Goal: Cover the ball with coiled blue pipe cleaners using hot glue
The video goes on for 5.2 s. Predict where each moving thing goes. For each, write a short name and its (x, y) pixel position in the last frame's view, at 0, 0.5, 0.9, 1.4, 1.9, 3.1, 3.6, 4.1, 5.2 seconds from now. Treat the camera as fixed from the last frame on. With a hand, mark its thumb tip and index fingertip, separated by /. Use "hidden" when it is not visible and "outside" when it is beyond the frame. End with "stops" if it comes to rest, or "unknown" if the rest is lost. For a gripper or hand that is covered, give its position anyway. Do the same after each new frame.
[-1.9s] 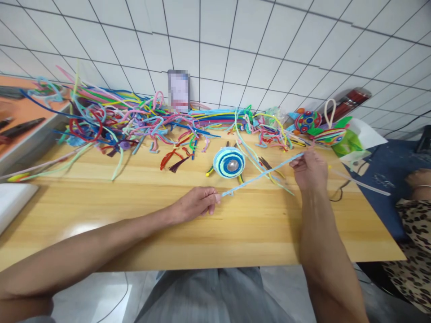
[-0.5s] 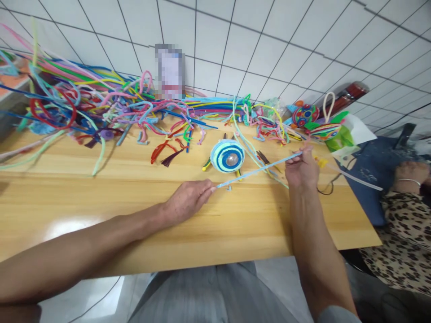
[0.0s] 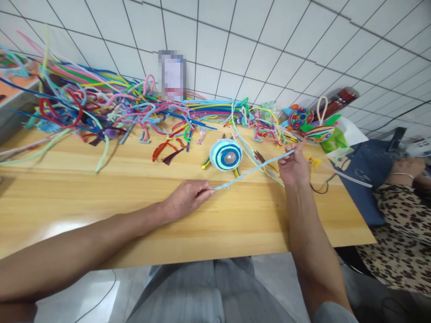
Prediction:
light blue pipe cleaner: (255, 170) (253, 180) (245, 180) (245, 200) (247, 186) (254, 196) stops
left hand: (212, 190)/(209, 197) (221, 207)/(215, 213) (217, 202)/(212, 207) (219, 203)/(215, 208) (215, 191)/(210, 198) (216, 190)/(214, 194) (215, 177)/(207, 189) (223, 166)/(219, 143) (229, 174)/(225, 141)
right hand: (298, 138)/(292, 148) (284, 140)/(283, 150) (257, 174)/(256, 164) (249, 200)/(248, 201) (249, 185)/(247, 186) (257, 194)/(255, 190) (230, 188)/(229, 191) (300, 171)/(286, 156) (251, 168)/(250, 162)

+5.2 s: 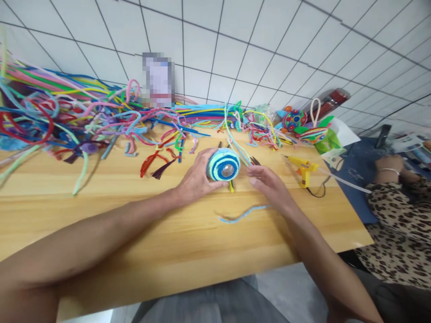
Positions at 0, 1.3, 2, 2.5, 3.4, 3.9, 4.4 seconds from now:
yellow hot glue gun: (304, 168) hidden (266, 155) (259, 156) (254, 179) (253, 179) (248, 182)

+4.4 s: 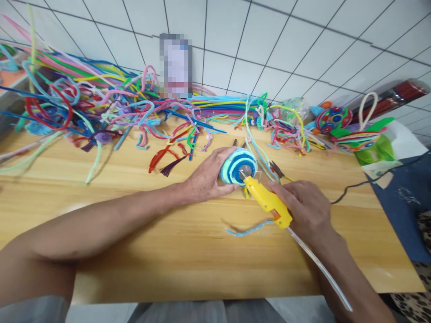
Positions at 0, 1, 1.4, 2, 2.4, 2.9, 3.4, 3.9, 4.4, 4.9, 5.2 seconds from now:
right hand: (272, 198)/(265, 182) (276, 195)/(269, 182) (276, 196)/(268, 184) (276, 198)/(268, 186) (277, 197)/(268, 186) (278, 197)/(267, 189) (277, 199)/(268, 190) (276, 196)/(269, 191) stops

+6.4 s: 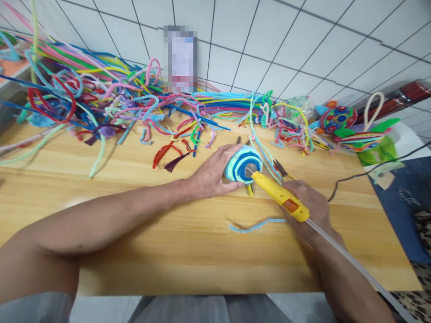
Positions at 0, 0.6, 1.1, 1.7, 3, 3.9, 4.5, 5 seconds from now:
light blue pipe cleaner: (269, 220) (269, 220) (269, 220) (269, 220) (269, 220) (269, 220) (282, 222) (267, 176)
yellow hot glue gun: (280, 196) (281, 196) (281, 196) (281, 196) (316, 189) (347, 182) (345, 190) (345, 190)
right hand: (277, 194)/(276, 191) (277, 194)/(276, 192) (278, 194)/(275, 191) (277, 194)/(276, 192) (294, 190)/(293, 185) (342, 192)/(351, 197) (250, 224)/(247, 227) (266, 174)/(271, 176)

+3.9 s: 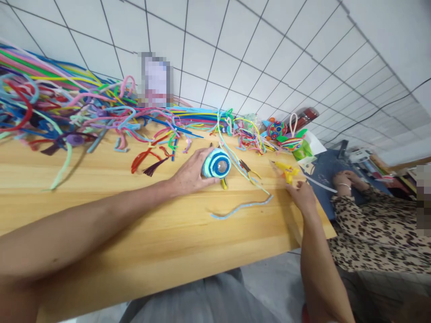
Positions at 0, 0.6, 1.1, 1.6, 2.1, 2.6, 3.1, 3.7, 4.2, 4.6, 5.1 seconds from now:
light blue pipe cleaner: (242, 206) (250, 203) (235, 169) (243, 162) (242, 159) (236, 164) (235, 162) (236, 149) stops
left hand: (219, 180)/(217, 149) (220, 182)/(220, 149) (220, 180)/(219, 149) (220, 180)/(219, 148) (220, 180)/(219, 148) (221, 182)/(217, 145) (220, 181)/(219, 150) (221, 181)/(220, 150) (221, 181)/(221, 150) (216, 169)/(221, 151) (217, 169)/(221, 151)
right hand: (287, 179)/(293, 183) (227, 211)/(225, 214) (234, 166)/(238, 168) (232, 161)/(235, 164) (231, 157)/(234, 162) (235, 164)/(233, 165) (236, 165)/(238, 162) (226, 162)/(229, 160) (225, 161)/(228, 160) (227, 162)/(227, 163) (226, 164)/(224, 164)

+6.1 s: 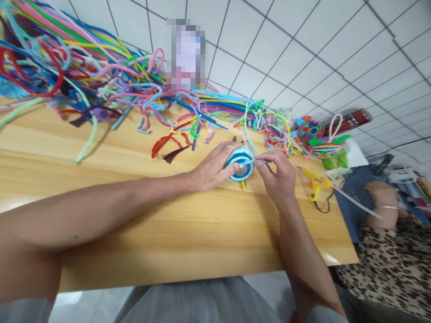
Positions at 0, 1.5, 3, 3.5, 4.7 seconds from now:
light blue pipe cleaner: (263, 161) (250, 166) (291, 192) stops
right hand: (255, 160)/(254, 160) (251, 172)/(244, 164) (253, 174)/(245, 166) (251, 174)/(241, 166) (254, 172)/(245, 164)

